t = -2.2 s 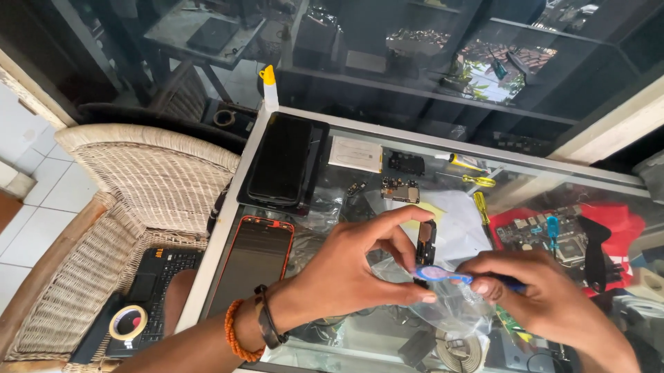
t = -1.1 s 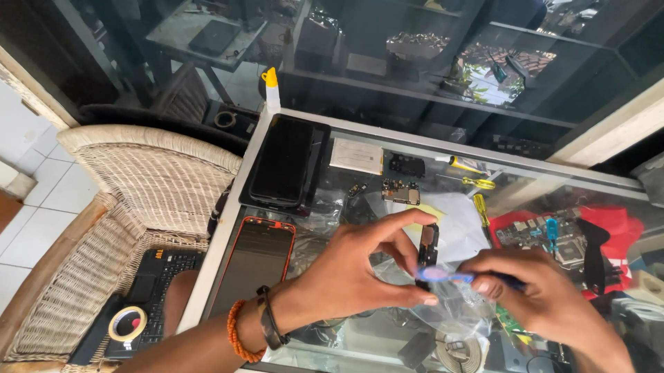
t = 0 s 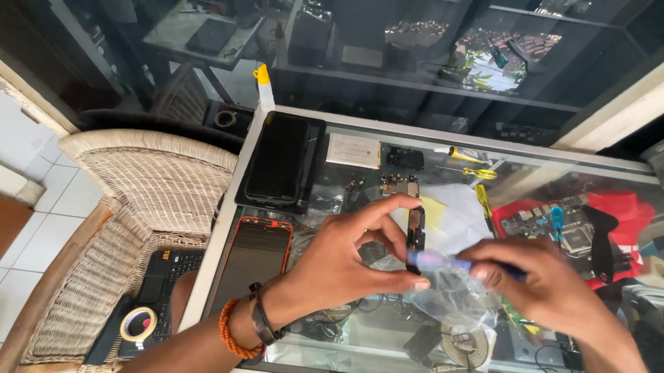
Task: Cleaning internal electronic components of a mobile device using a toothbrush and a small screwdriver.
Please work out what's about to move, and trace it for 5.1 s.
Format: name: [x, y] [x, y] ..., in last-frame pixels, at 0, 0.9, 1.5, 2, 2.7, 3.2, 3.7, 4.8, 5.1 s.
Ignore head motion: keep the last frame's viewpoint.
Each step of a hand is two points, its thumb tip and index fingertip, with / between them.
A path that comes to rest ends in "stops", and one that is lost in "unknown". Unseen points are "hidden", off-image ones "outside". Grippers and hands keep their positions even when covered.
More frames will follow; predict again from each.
small black phone speaker module: [415, 240] [417, 243] [420, 247] [417, 246] [422, 251] [423, 249] [428, 256] [437, 280] [448, 298]
blue toothbrush: [470, 266] [479, 246] [479, 252] [477, 244] [486, 248] [529, 196] [532, 197] [533, 228] [533, 228]
screwdriver with translucent teal handle: [557, 225] [557, 225] [557, 225] [557, 225] [557, 225] hidden hidden [562, 216] [569, 207]
left hand: [422, 288]/[422, 203] [424, 291]/[422, 207] [426, 295]/[427, 211] [423, 293]/[425, 210] [428, 299]/[430, 216] [424, 287]/[435, 217] [423, 296]/[444, 225] [445, 290]/[458, 280] [460, 310]/[470, 299]
right hand: [473, 272]/[457, 260] [483, 256]/[465, 253] [483, 266]/[462, 262] [481, 250]/[463, 252] [490, 254]/[471, 256] [531, 209]/[528, 207] [535, 205]/[535, 205] [575, 226]/[575, 214] [572, 223]/[573, 201]

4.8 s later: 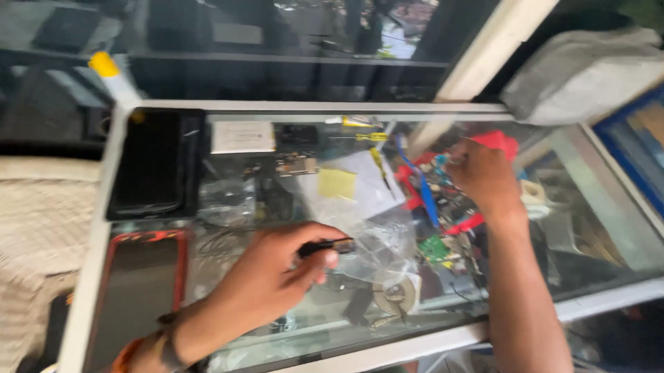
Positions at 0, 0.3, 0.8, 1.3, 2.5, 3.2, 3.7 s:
small black phone speaker module: [326, 248] [333, 262] [297, 234] [290, 227] [328, 263] [336, 271] [339, 276]
screwdriver with translucent teal handle: [442, 163] [447, 154] [419, 146] [431, 209] [369, 256] [368, 261] [366, 263]
left hand: [332, 255]/[345, 242] [341, 271]/[353, 258] [309, 233]/[306, 236] [295, 229]/[293, 222] [323, 264]/[332, 258] [328, 269]/[338, 263] [327, 279]/[339, 264]
right hand: [454, 169]/[454, 159] [450, 167]/[450, 148] [418, 142]/[429, 141] [403, 196]/[420, 200] [370, 269]/[376, 259] [379, 267]/[384, 260] [381, 267]/[385, 258]

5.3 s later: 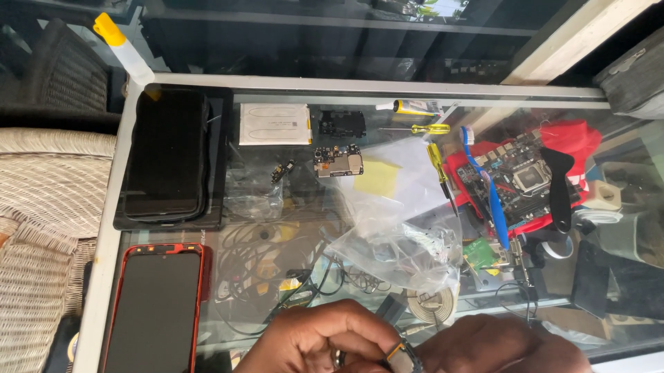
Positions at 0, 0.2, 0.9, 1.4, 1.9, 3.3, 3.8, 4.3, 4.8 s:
small black phone speaker module: [403, 362] [403, 359] [399, 355] [396, 346] [393, 345] [378, 328] [381, 331] stops
screwdriver with translucent teal handle: hidden hidden [450, 368] [517, 364] [522, 364] [502, 339] [504, 342] [501, 340] [504, 347]
left hand: outside/[400, 342] outside/[402, 347] [383, 368]/[400, 340] [388, 358]/[398, 333] [386, 353]/[397, 332] [379, 328]/[392, 315] stops

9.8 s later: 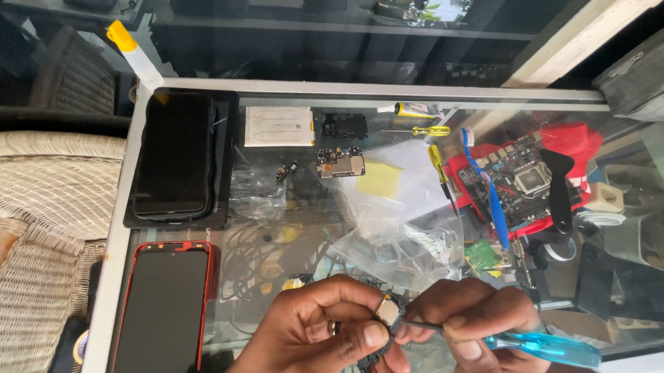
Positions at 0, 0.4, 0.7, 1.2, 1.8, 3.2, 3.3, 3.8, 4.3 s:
right hand: [463, 338]/[459, 329] [458, 334]/[453, 324] [454, 335]/[451, 325] [465, 339]/[461, 333] [455, 338]/[453, 329] [455, 339]/[450, 327] [454, 335]/[450, 327] [449, 332]/[446, 328] [455, 341]/[449, 329]

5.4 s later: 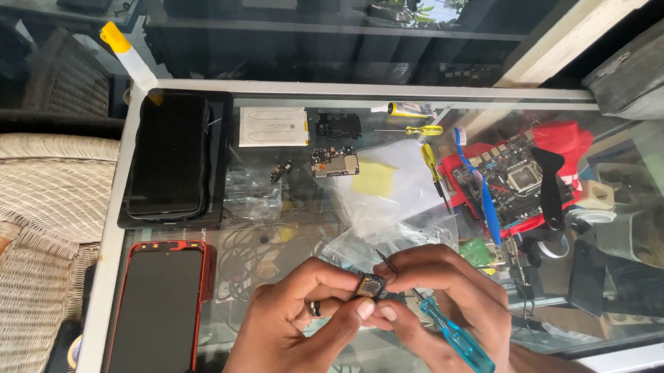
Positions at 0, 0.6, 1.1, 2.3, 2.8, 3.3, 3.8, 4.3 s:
small black phone speaker module: [368, 291] [362, 286] [365, 285] [368, 297] [369, 298] [358, 291] [371, 305] [385, 312]
screwdriver with translucent teal handle: [436, 314] [427, 311] [458, 314] [592, 124] [512, 155] [529, 145] [556, 164] [522, 340]
left hand: [369, 304]/[363, 295] [365, 297]/[363, 289] [367, 297]/[358, 289] [367, 311]/[369, 300] [365, 300]/[372, 281] [357, 288]/[354, 282] [372, 310]/[363, 310] [388, 325]/[372, 319]
right hand: [384, 308]/[389, 286] [376, 293]/[382, 283] [416, 284]/[412, 279] [564, 117]/[557, 156] [511, 158]/[518, 165] [527, 146]/[524, 151] [559, 162]/[520, 167] [520, 350]/[565, 342]

